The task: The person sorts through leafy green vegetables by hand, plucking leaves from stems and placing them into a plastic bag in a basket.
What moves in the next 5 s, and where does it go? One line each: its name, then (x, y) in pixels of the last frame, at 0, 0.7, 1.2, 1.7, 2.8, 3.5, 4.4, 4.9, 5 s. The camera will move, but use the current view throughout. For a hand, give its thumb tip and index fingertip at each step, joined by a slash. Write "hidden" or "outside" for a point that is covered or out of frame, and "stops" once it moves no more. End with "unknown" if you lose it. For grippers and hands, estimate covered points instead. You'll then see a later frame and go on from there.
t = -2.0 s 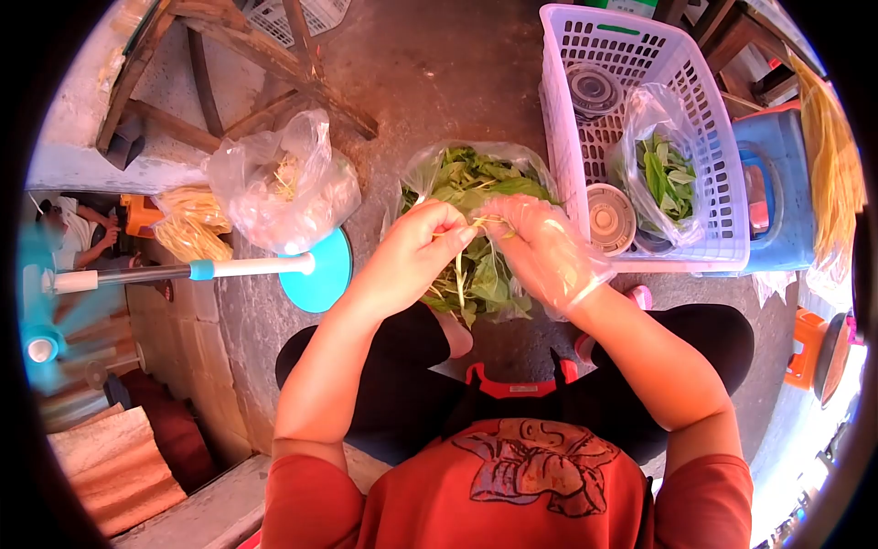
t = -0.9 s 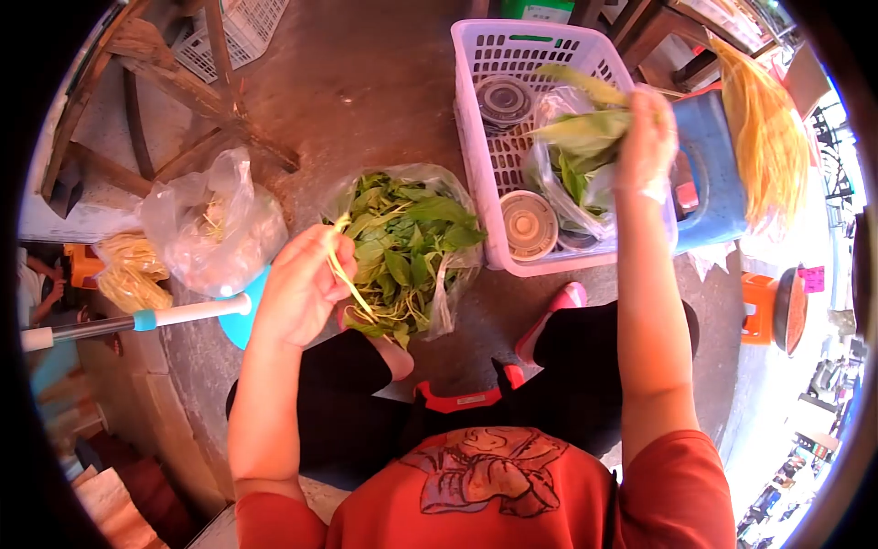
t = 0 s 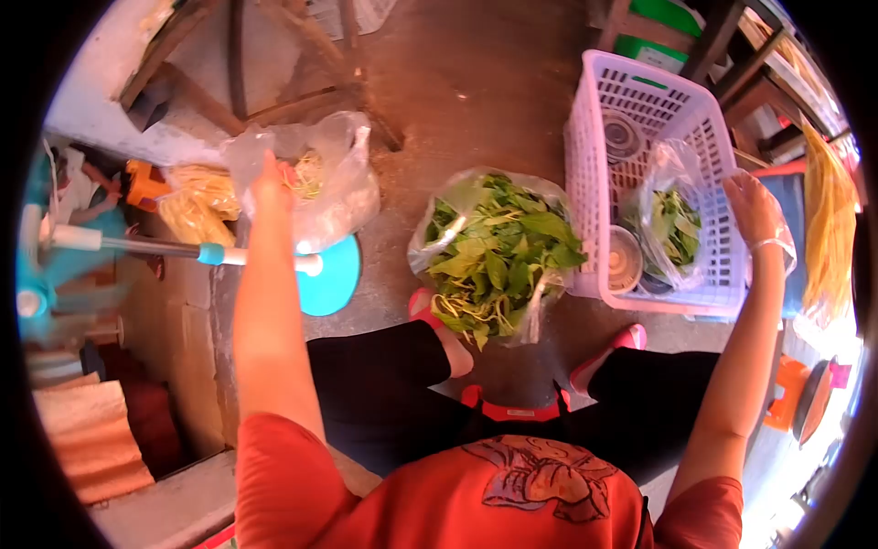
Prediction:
long-stemmed leafy sprig: hidden hidden hidden hidden hidden (509, 259) (491, 226) (486, 215) (491, 216)
left hand: (269, 152)/(279, 161) (504, 261)/(507, 250) (503, 256)/(500, 259) (515, 248)/(512, 265) (482, 284)/(485, 275) (496, 225)/(489, 238) (453, 193)/(464, 207) stops
right hand: (727, 183)/(733, 180) (546, 253)/(552, 255) (596, 213)/(596, 201) (562, 236)/(565, 237) (536, 245)/(534, 238) (554, 228)/(549, 209) (516, 252)/(509, 241) (524, 230)/(509, 225) (510, 242)/(510, 225)

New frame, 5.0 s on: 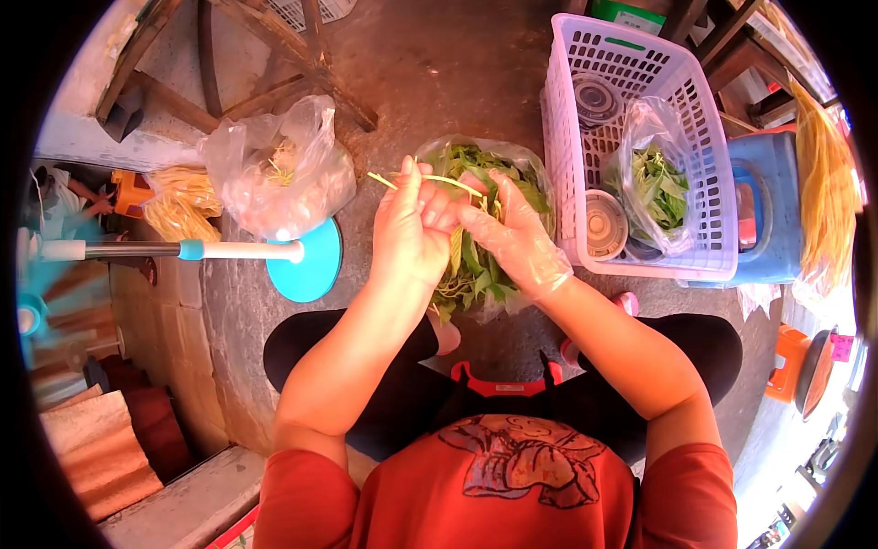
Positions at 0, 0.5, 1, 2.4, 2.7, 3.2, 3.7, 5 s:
long-stemmed leafy sprig: (446, 181) (406, 217) hidden hidden hidden hidden hidden hidden
bunch of green leaves: hidden (542, 231) (517, 244) (520, 181) (531, 194) (515, 237) (470, 267) (483, 268)
leafy green sprig: hidden hidden hidden hidden hidden (462, 244) (444, 225) (436, 192)
left hand: (404, 159)/(422, 171) (419, 205)/(423, 204) (485, 252)/(480, 254) (428, 283)/(409, 275) (416, 290)/(403, 279) (419, 228)/(416, 228) (446, 230)/(447, 233) (460, 193)/(460, 210)
right hand: (468, 206)/(470, 190) (521, 159)/(517, 161) (498, 217)/(491, 191) (545, 132)/(541, 134) (537, 158)/(549, 155) (494, 201)/(483, 165) (481, 240)/(471, 221) (479, 217)/(488, 200)

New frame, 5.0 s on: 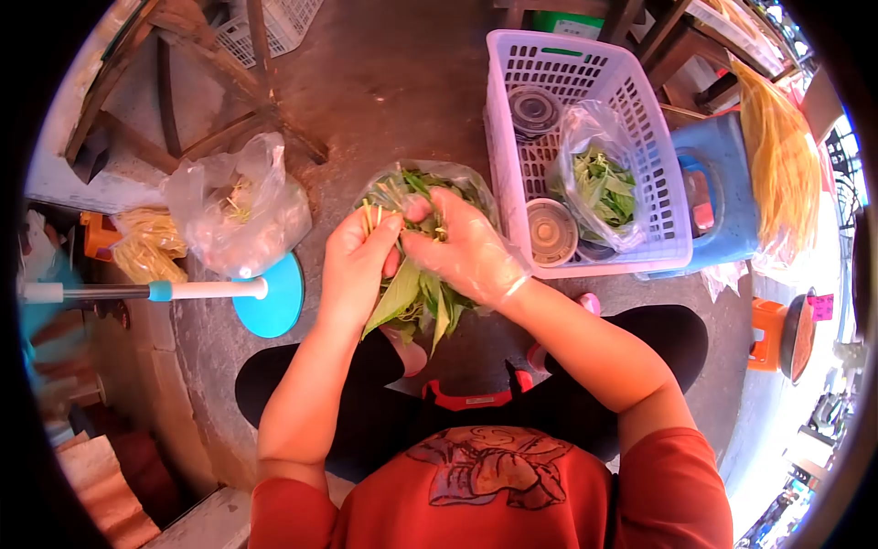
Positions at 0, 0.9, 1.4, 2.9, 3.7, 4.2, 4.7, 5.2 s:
bunch of green leaves: (423, 285) (584, 171) (594, 182) (594, 182) hidden hidden hidden hidden
leafy green sprig: (373, 220) (329, 227) (229, 206) hidden hidden hidden hidden hidden
thin leafy sprig: hidden hidden hidden hidden (401, 237) (434, 264) (443, 232) (434, 235)
left hand: (395, 218)/(397, 234) (304, 197)/(312, 200) (193, 186)/(207, 187) (434, 265)/(431, 261) (371, 210)/(384, 213) (452, 236)/(455, 243) (423, 209)/(440, 210) (426, 214)/(438, 212)
right hand: (414, 238)/(422, 222) (566, 164)/(573, 158) (615, 152)/(619, 133) (458, 263)/(453, 253) (473, 200)/(472, 208) (472, 207)/(476, 208) (440, 239)/(442, 230) (449, 234)/(446, 229)

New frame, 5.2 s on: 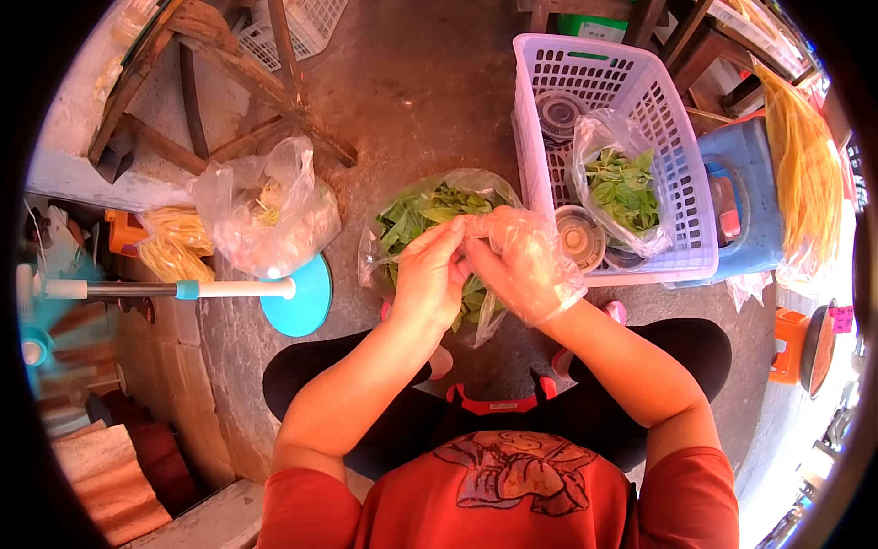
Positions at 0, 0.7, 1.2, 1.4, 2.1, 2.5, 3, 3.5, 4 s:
thin leafy sprig: (464, 244) (432, 227) hidden hidden hidden hidden hidden hidden hidden
bunch of green leaves: hidden (522, 290) (518, 282) (516, 278) (510, 266) (479, 280) (459, 300) (514, 228) (507, 263)
left hand: (456, 223)/(468, 221) (399, 203)/(412, 203) (401, 202)/(413, 210) (433, 215)/(442, 228) (432, 294)/(428, 290) (432, 249)/(431, 250) (425, 232)/(432, 237) (435, 295)/(442, 289) (429, 295)/(431, 294)
right hand: (478, 245)/(476, 239) (481, 243)/(472, 215) (462, 257)/(469, 254) (476, 237)/(483, 238) (491, 191)/(507, 215) (471, 248)/(462, 233) (444, 237)/(450, 234) (519, 164)/(512, 168) (497, 199)/(495, 203)

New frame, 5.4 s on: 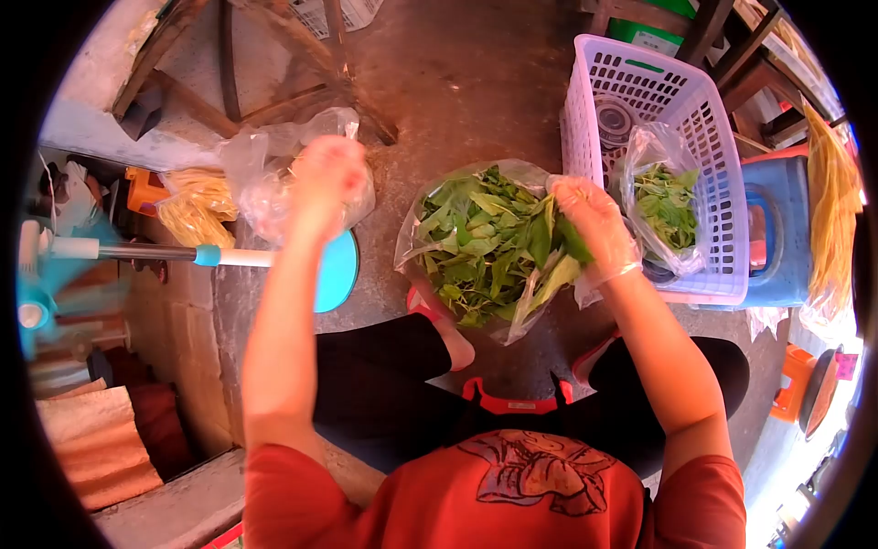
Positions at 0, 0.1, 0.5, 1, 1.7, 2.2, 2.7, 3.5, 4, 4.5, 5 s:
bunch of green leaves: (557, 247) (566, 238) (591, 215) (588, 243) (551, 321) (553, 318) (571, 300) (564, 270) (540, 286) (557, 269) (658, 197)
leafy green sprig: hidden hidden hidden (502, 213) (516, 232) (508, 226) (501, 214) (507, 198) (536, 184) (506, 199) (383, 173)
left hand: (356, 151)/(355, 151) (301, 132)/(303, 131) (437, 181)/(444, 171) (476, 225)/(472, 224) (540, 299)/(538, 289) (509, 217)/(507, 226) (439, 163)/(455, 177) (416, 137)/(435, 153) (483, 144)/(504, 155) (473, 155)/(481, 173) (358, 148)/(363, 154)
right hand: (560, 189)/(552, 191) (570, 185)/(560, 189) (592, 164)/(579, 166) (585, 187)/(587, 188) (516, 261)/(514, 265) (538, 242)/(537, 253) (560, 225)/(568, 233) (588, 216)/(574, 219) (524, 206)/(524, 178) (577, 231)/(570, 231) (656, 181)/(660, 172)

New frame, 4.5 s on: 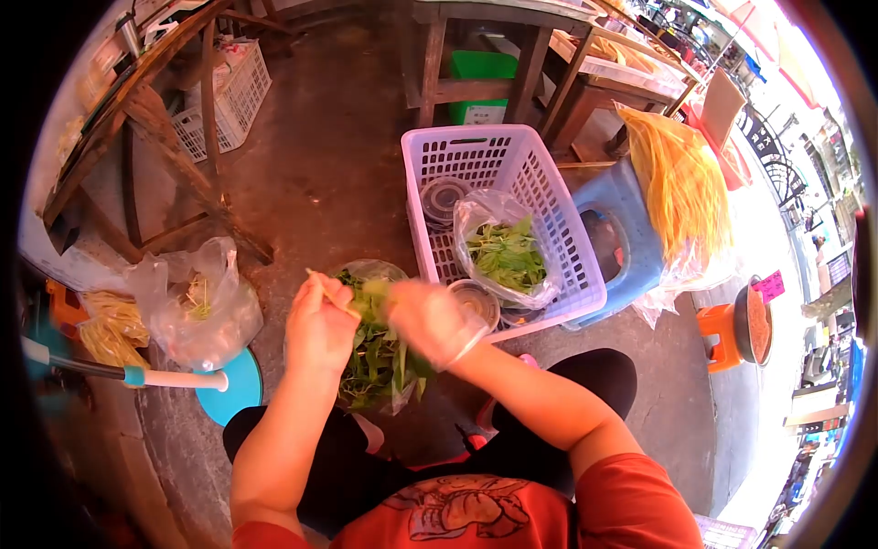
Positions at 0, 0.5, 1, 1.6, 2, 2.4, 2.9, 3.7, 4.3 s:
bunch of green leaves: (391, 336) (495, 252) (494, 254) hidden hidden hidden hidden hidden hidden
leafy green sprig: (336, 295) (255, 292) hidden hidden hidden hidden hidden hidden hidden
branching leafy sprig: hidden hidden hidden hidden (358, 320) (345, 324) (344, 311) (384, 256) (375, 280)
left hand: (308, 269)/(315, 281) (235, 276)/(239, 280) (169, 286)/(172, 288) (383, 322)/(373, 300) (346, 330)/(344, 321) (322, 322)/(313, 320) (331, 305)/(339, 297) (371, 276)/(374, 279) (381, 315)/(387, 316)
right hand: (393, 304)/(391, 306) (490, 239)/(495, 229) (515, 233)/(517, 213) (483, 247)/(487, 239) (430, 312)/(422, 298) (386, 330)/(379, 314) (373, 292)/(354, 261) (387, 305)/(392, 290) (391, 323)/(404, 308)

